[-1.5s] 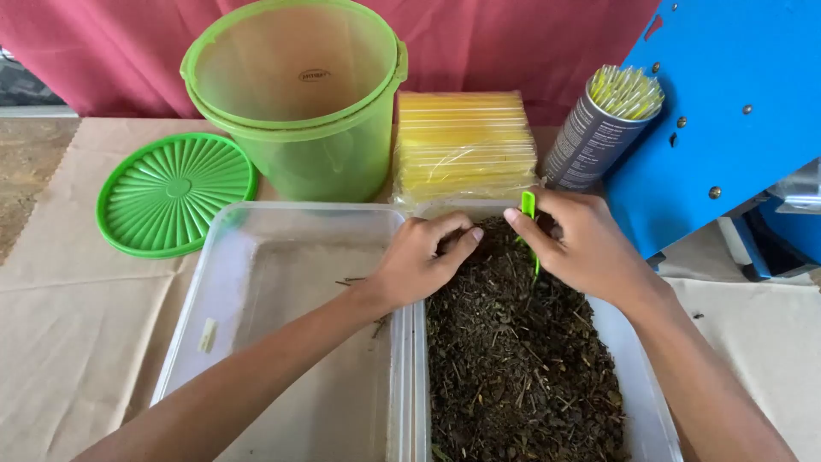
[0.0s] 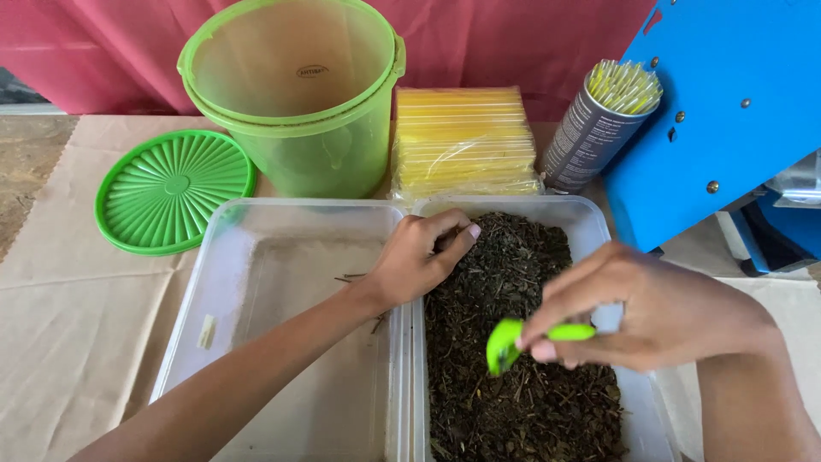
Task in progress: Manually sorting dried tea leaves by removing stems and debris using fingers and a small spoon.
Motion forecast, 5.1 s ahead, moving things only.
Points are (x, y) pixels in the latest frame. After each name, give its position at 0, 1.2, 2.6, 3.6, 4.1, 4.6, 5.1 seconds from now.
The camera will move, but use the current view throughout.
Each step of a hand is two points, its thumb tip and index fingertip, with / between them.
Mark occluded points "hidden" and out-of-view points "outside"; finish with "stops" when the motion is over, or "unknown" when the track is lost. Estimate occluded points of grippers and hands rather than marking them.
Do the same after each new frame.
small green plastic spoon: (523, 339) (515, 356) (471, 415) (509, 297) (528, 249) (537, 222) (576, 330)
right hand: (540, 362)/(508, 351) (544, 341)/(518, 345) (503, 392)/(475, 397) (549, 290)/(518, 282) (558, 244)/(533, 231) (572, 215)/(550, 205) (603, 327)/(592, 329)

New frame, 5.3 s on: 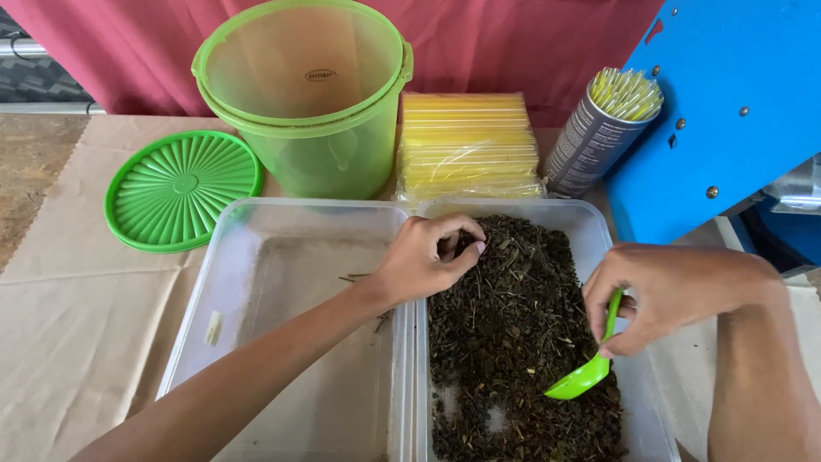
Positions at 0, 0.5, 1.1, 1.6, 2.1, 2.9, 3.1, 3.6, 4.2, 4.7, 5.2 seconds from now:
small green plastic spoon: (593, 367) (573, 337) (563, 322) (561, 318) (554, 305) (555, 267) (554, 258) (560, 239) (564, 231) (561, 224) (545, 236)
left hand: (481, 248)/(484, 241) (482, 251)/(489, 247) (482, 250)/(489, 248) (483, 247)/(488, 248) (482, 247)/(489, 248) (480, 246)/(489, 243) (479, 247)/(489, 244) (478, 247)/(487, 244) (476, 272)/(481, 265) (483, 241)/(483, 240) (482, 238)/(488, 226)
right hand: (599, 356)/(602, 360) (574, 336)/(582, 328) (565, 321)/(572, 315) (557, 327)/(575, 316) (548, 318)/(574, 305) (557, 286)/(577, 274) (557, 279)/(576, 271) (564, 260)/(581, 254) (569, 251)/(594, 252) (565, 240)/(582, 240) (545, 257)/(561, 249)

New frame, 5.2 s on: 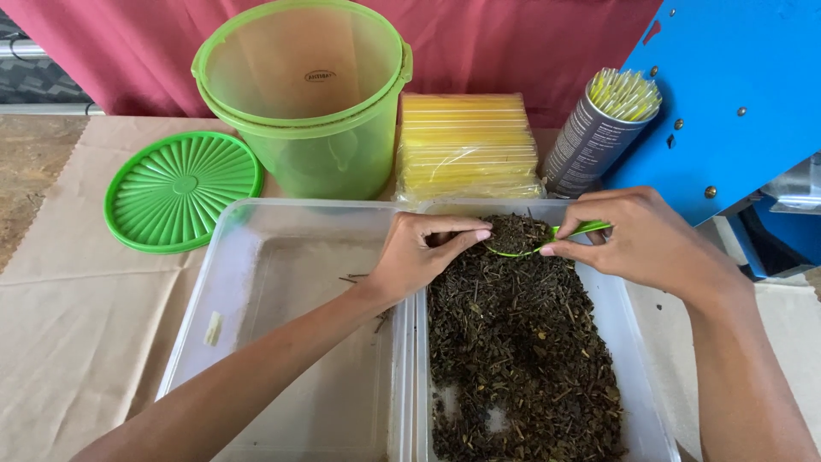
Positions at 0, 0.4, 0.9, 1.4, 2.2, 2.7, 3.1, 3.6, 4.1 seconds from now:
small green plastic spoon: (546, 236) (546, 235) (557, 235) (551, 233) (544, 236) (537, 206) (528, 208) (560, 201) (557, 228)
left hand: (484, 238)/(490, 226) (481, 230)/(481, 231) (477, 228)/(477, 227) (477, 229)/(478, 229) (474, 225)/(476, 224) (480, 233)/(478, 233) (479, 232)/(477, 234) (469, 242)/(475, 231) (470, 249)/(481, 240)
right hand: (546, 257)/(562, 249) (548, 253)/(563, 245) (561, 254)/(570, 243) (555, 249)/(562, 240) (546, 255)/(556, 243) (567, 237)/(552, 217) (578, 226)/(548, 220) (607, 202)/(587, 193) (565, 230)/(556, 218)

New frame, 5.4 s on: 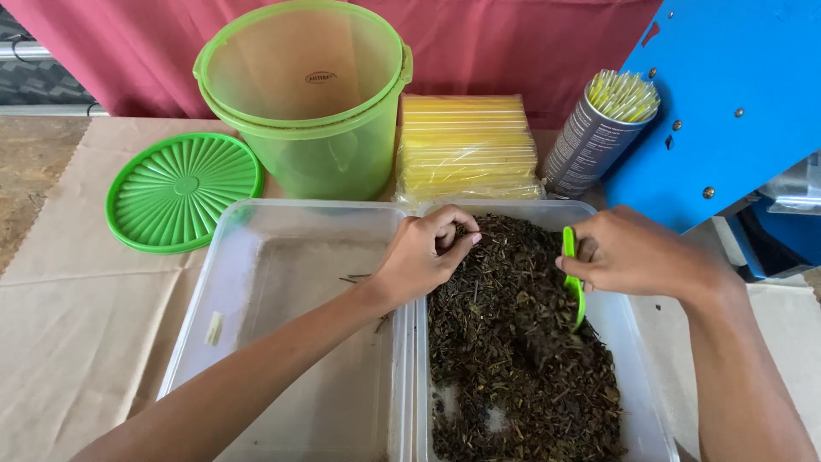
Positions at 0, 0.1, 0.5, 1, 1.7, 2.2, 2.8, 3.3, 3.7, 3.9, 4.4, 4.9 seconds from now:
small green plastic spoon: (573, 276) (572, 273) (565, 241) (541, 247) (548, 246) (556, 243) (561, 238) (546, 245) (545, 219) (562, 212) (578, 271) (560, 264)
left hand: (475, 237)/(474, 236) (476, 236)/(475, 236) (477, 233)/(477, 232) (480, 234)/(486, 229) (480, 238)/(480, 238) (481, 238)/(480, 239) (486, 243)/(484, 244) (488, 245)/(499, 239) (482, 243)/(485, 246) (482, 245)/(480, 250) stops
right hand: (557, 266)/(587, 283) (561, 256)/(586, 273) (550, 219)/(573, 235) (503, 244)/(483, 221) (512, 239)/(511, 247) (519, 237)/(520, 246) (522, 243)/(512, 237) (513, 251)/(493, 234) (543, 208)/(542, 187) (558, 201)/(556, 191) (553, 250)/(588, 262) (533, 244)/(553, 266)

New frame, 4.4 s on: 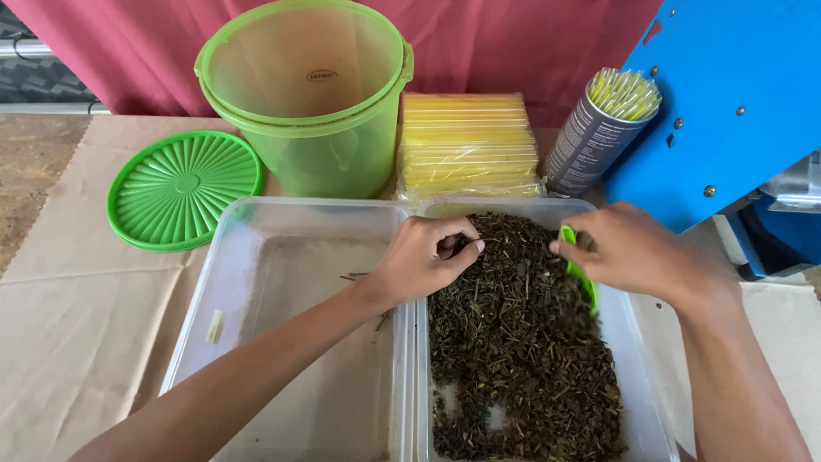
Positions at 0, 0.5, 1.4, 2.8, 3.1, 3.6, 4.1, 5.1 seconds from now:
small green plastic spoon: (579, 271) (560, 263) (551, 244) (555, 224) (549, 224) (521, 245) (528, 224) (530, 225)
left hand: (482, 245)/(481, 249) (482, 247)/(481, 252) (481, 248)/(487, 219) (463, 247)/(468, 253) (466, 244)/(463, 253) (460, 234)/(461, 242) (467, 239)/(466, 244) (483, 235)/(490, 236)
right hand: (553, 249)/(588, 261) (533, 243)/(553, 265) (550, 202)/(551, 225) (556, 194)/(560, 209) (545, 200)/(544, 208) (510, 248)/(512, 249) (520, 226)/(519, 190) (507, 239)/(492, 241)

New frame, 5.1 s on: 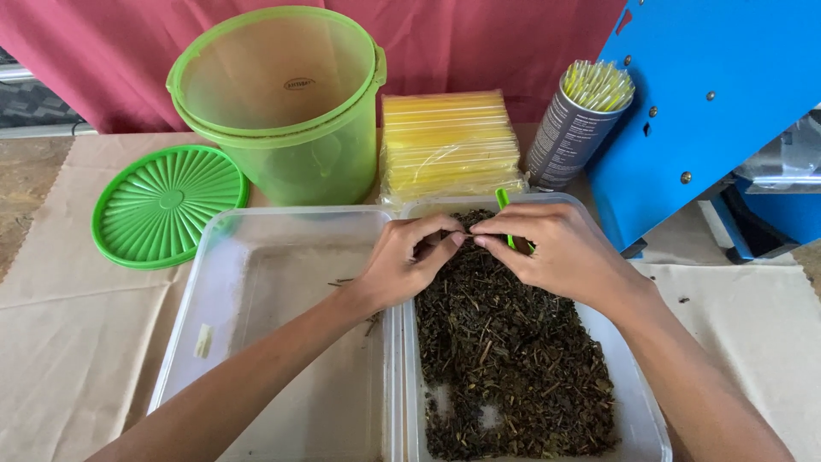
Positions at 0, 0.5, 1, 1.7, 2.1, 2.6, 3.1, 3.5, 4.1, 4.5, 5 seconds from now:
small green plastic spoon: (507, 218) (507, 218) (507, 218) (507, 218) (508, 219) (539, 210) (543, 224) (537, 227) (530, 240) (520, 200) (485, 202)
thin dried tea stem: (468, 236) (469, 237) (469, 236) (470, 232) (464, 225) (463, 226) (467, 227) (466, 230) (463, 223) (454, 218) (445, 214)
left hand: (461, 233)/(468, 234) (451, 233)/(457, 235) (451, 237)/(458, 240) (451, 232)/(455, 240) (445, 225)/(445, 240) (448, 226)/(445, 238) (449, 227)/(446, 238) (450, 228)/(445, 241) (445, 223)/(443, 236) (441, 219)/(439, 233) (431, 216)/(433, 231)
right hand: (485, 236)/(471, 239) (510, 270)/(502, 268) (503, 254)/(485, 247) (502, 240)/(488, 231) (499, 235)/(511, 226) (542, 200)/(535, 186) (551, 204)/(552, 218) (522, 228)/(522, 238) (529, 216)/(527, 217) (518, 199)/(519, 195) (501, 228)/(489, 203)

